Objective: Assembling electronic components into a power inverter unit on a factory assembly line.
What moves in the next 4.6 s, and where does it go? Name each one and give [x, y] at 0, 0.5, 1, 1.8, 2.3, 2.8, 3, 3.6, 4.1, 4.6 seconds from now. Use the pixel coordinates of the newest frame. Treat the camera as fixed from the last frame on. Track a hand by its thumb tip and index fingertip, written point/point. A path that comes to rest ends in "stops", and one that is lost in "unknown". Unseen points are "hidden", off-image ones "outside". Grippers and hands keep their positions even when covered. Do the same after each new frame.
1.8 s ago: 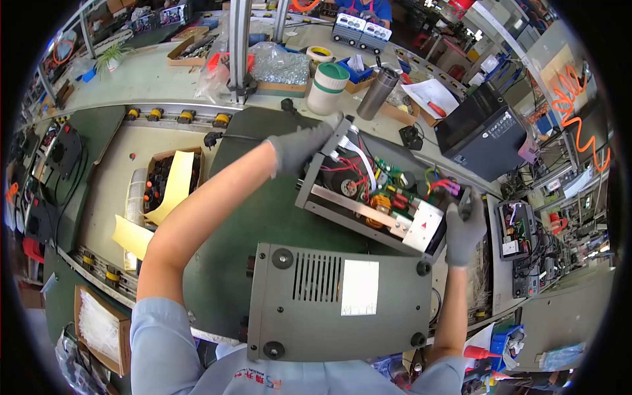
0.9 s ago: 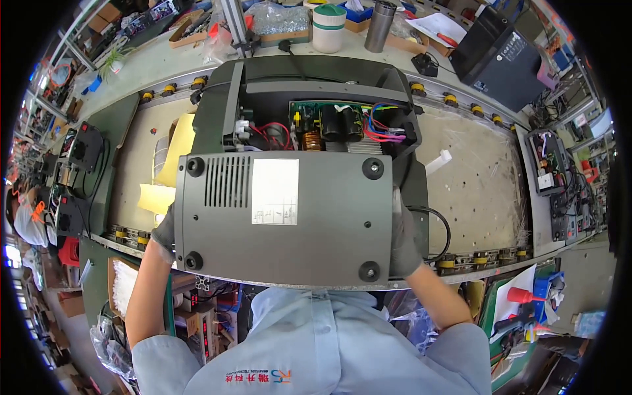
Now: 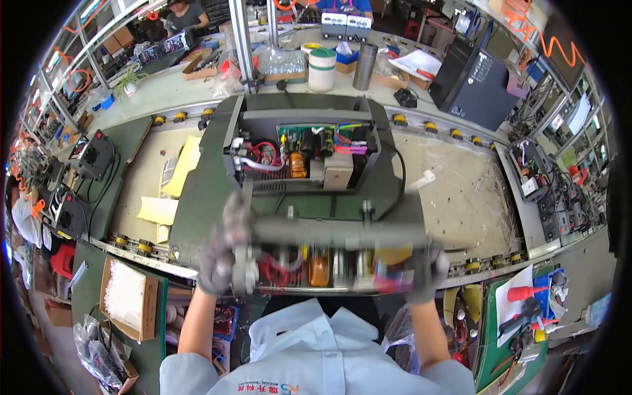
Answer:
open grey inverter unit with white ribbon cable: [304, 150] [304, 150] [275, 128] [321, 154] [366, 156] stops
open grey inverter unit with labelled base: [331, 255] [334, 251] [334, 251] [334, 251] [362, 257] [305, 225] [325, 225] [366, 233] [368, 235] [370, 238]
black power cord: [436, 223] [436, 223] [328, 233] [463, 167] stops
left hand: [222, 265]/[242, 234] [295, 126]/[300, 95] [257, 96]/[253, 89] [310, 128]/[312, 110] [270, 240]/[277, 219] [212, 200]/[226, 183] [227, 201]/[244, 187] [288, 175]/[278, 154] [278, 179]/[273, 165] [273, 235]/[288, 218]
right hand: [441, 259]/[428, 258] [453, 199]/[443, 202] [284, 221]/[279, 211] [457, 190]/[445, 185] [472, 235]/[455, 246] [405, 207]/[401, 213] [426, 200]/[421, 207] [461, 208]/[451, 216] [461, 203]/[452, 212] [476, 216]/[467, 213]

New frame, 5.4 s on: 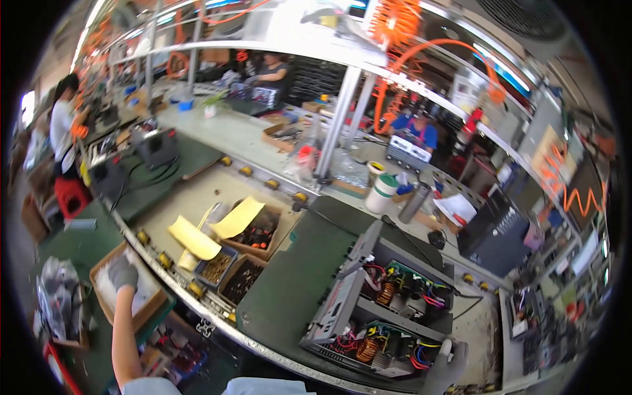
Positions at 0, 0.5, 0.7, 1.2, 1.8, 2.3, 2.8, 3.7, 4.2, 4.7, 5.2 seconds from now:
white cable tie: hidden [108, 245] [105, 250] [164, 285] [318, 328] [421, 342] [377, 326] [361, 331] [356, 332] [343, 336] [350, 340]
white cable tie: hidden hidden hidden hidden [281, 333] [328, 356] [333, 348] [315, 344] [323, 346] [316, 382] [337, 362]
left hand: [129, 263]/[124, 262] [112, 250]/[111, 245] [106, 255]/[107, 254] [133, 253]/[128, 251] [309, 343]/[309, 332] [333, 356]/[333, 349] [322, 348]/[325, 339] [322, 344]/[325, 344] [322, 345]/[321, 344] [326, 357]/[333, 350] [346, 350]/[344, 341]
right hand: [451, 340]/[451, 351] [458, 341]/[456, 359] [453, 334]/[461, 334] [446, 334]/[452, 339] [326, 352]/[329, 332] [468, 345]/[463, 335] [407, 321]/[402, 310] [385, 330]/[390, 323] [378, 330]/[382, 324] [354, 349]/[356, 343] [361, 339]/[360, 329]

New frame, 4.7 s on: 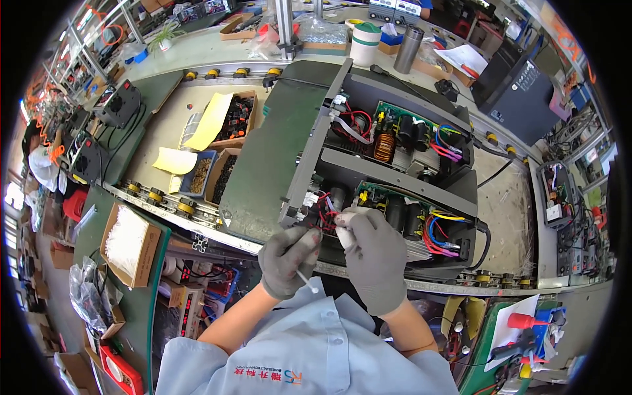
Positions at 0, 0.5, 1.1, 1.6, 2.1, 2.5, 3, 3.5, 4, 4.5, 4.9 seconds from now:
open grey inverter unit with white ribbon cable: [397, 133] [397, 133] [397, 133] [397, 133] [397, 133] [397, 133] [397, 133] [392, 130] [388, 125] stops
white cable tie: [331, 214] [337, 219] [340, 216] [338, 219] [335, 220] [332, 231] [334, 233] stops
white cable tie: [306, 281] [327, 251] [337, 250] [331, 255] [319, 260] [334, 248] [337, 253] [411, 83] [399, 65] [374, 86] [361, 96]
left hand: [316, 245]/[318, 236] [337, 232]/[329, 220] [334, 232]/[333, 217] [334, 234]/[331, 221] [335, 237]/[323, 215] [326, 230]/[327, 211] [333, 224]/[332, 193] [318, 143]/[308, 119] [333, 136]/[328, 127] [348, 120]/[351, 134] [335, 128]/[337, 128]
right hand: [343, 231]/[343, 222] [349, 215]/[346, 201] [360, 216]/[353, 197] [350, 217]/[350, 203] [344, 229]/[350, 213] [338, 265]/[350, 270] [344, 268]/[340, 243] [453, 87]/[453, 85] [424, 61]/[428, 59] [390, 78]/[394, 78] [379, 93]/[382, 91]

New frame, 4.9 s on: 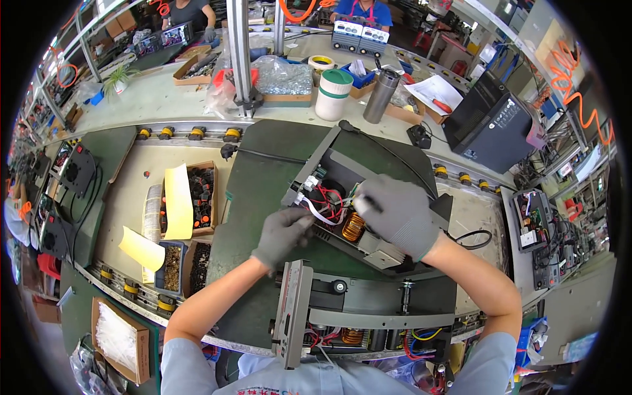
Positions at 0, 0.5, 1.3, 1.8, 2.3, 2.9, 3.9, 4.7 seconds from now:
white cable tie: [341, 201] [339, 202] [331, 206] hidden hidden hidden [328, 203] [284, 211]
orange-handled cutters: hidden hidden hidden outside outside outside [370, 214] [352, 242]
left hand: [310, 222]/[312, 218] [329, 212]/[328, 199] [332, 216]/[327, 202] [304, 203]/[305, 191] [292, 186]/[297, 169] [315, 237]/[313, 185] [321, 238]/[338, 230] [280, 202]/[294, 200]
right hand: [362, 198]/[365, 192] [350, 205]/[343, 195] [344, 208]/[335, 194] [313, 210]/[316, 201] [492, 378]/[508, 372] outside [396, 199]/[376, 182] [396, 226]/[388, 212]

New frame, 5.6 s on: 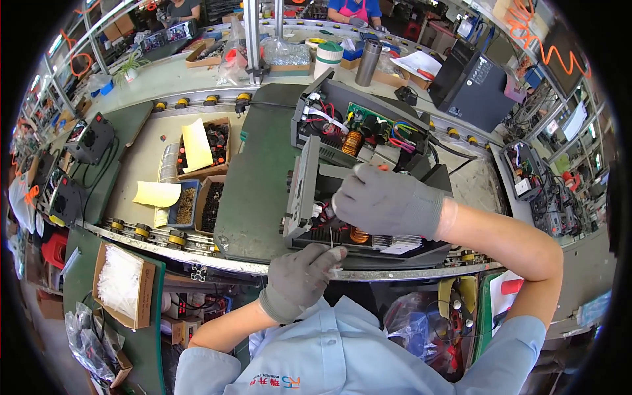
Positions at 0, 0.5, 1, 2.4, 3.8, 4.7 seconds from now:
open grey inverter unit with white ribbon cable: [363, 133] [363, 133] [363, 133] [378, 142] [365, 150] [362, 146]
orange-handled cutters: [341, 212] hidden hidden hidden [515, 350] [515, 350]
left hand: [330, 268]/[344, 251] [422, 170]/[428, 145] [269, 121]/[270, 115] [311, 134]/[312, 135] [261, 216]/[266, 201] [213, 152]/[216, 144]
right hand: [362, 208]/[351, 201] [549, 308]/[566, 306] [501, 355]/[512, 356] [398, 197]/[392, 185] [416, 139]/[417, 135] [408, 141]/[410, 138]

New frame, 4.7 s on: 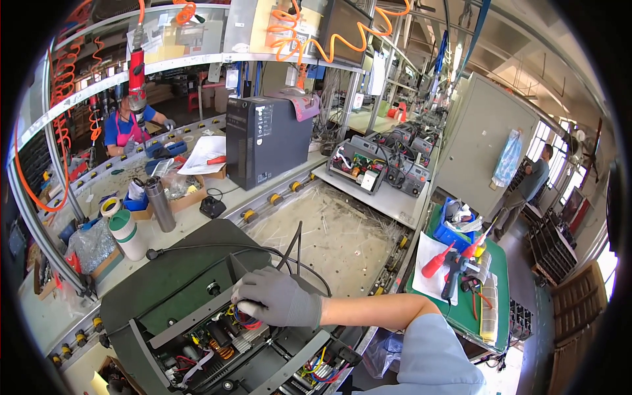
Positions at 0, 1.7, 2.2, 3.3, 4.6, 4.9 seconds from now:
open grey inverter unit with white ribbon cable: [212, 336] [201, 329] [236, 307] [246, 299] stops
black knob with orange cap: hidden hidden [151, 366] [180, 373] stops
left hand: [124, 389]/[118, 379] [132, 392]/[127, 373] [152, 374]/[146, 357] [172, 375]/[177, 364] [173, 379]/[178, 366] [176, 377]/[182, 366]
right hand: [242, 307]/[240, 301] [232, 302]/[223, 292] [256, 292]/[249, 288] [258, 253]/[251, 246] stops

